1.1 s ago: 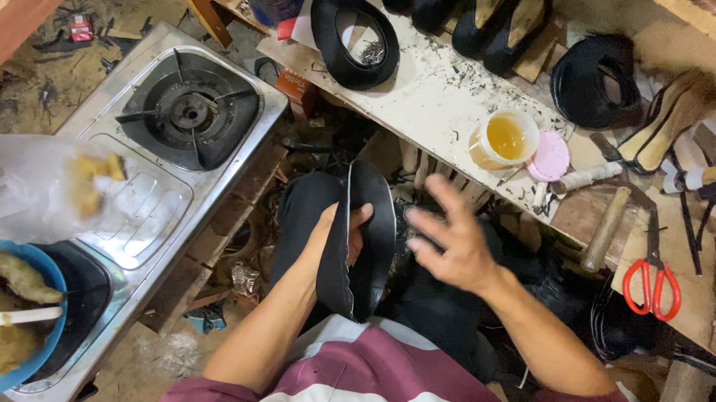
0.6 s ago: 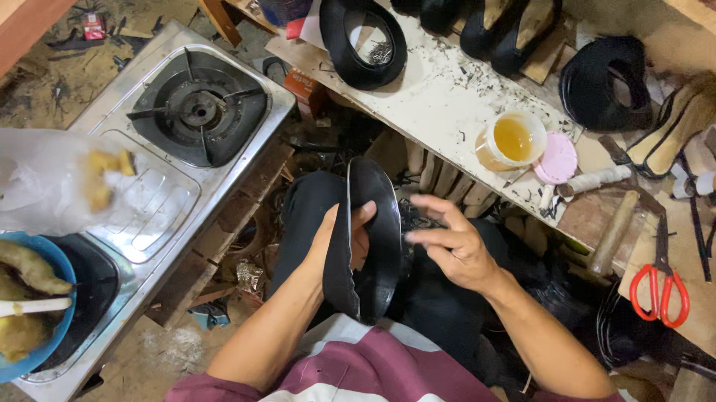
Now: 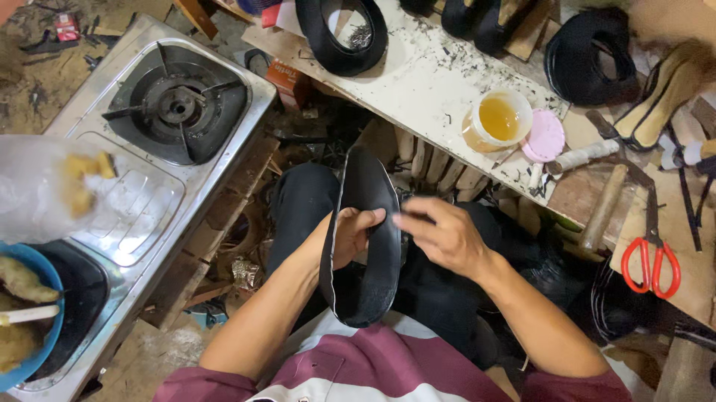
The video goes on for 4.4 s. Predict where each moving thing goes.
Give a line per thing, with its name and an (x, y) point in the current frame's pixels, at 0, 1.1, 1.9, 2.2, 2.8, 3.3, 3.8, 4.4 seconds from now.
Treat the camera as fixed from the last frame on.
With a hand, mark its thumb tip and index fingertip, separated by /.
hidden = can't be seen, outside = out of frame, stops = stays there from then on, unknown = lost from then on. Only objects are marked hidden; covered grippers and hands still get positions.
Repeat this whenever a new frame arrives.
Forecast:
black shoe upper: (365, 238) (362, 208) (363, 189) (324, 198) (517, 367) (472, 393) (462, 371) hidden
left hand: (380, 213)/(390, 224) (382, 199)/(389, 204) (389, 195)/(399, 196) (366, 195)/(357, 213) (382, 256)/(389, 246) (359, 252)/(365, 241) (356, 261)/(359, 248) (382, 184)/(384, 163)
right hand: (414, 231)/(397, 216) (486, 148)/(502, 136) (418, 244)/(401, 233) (391, 286)/(415, 245) outside outside (500, 373)/(503, 395) (476, 333)/(496, 323)

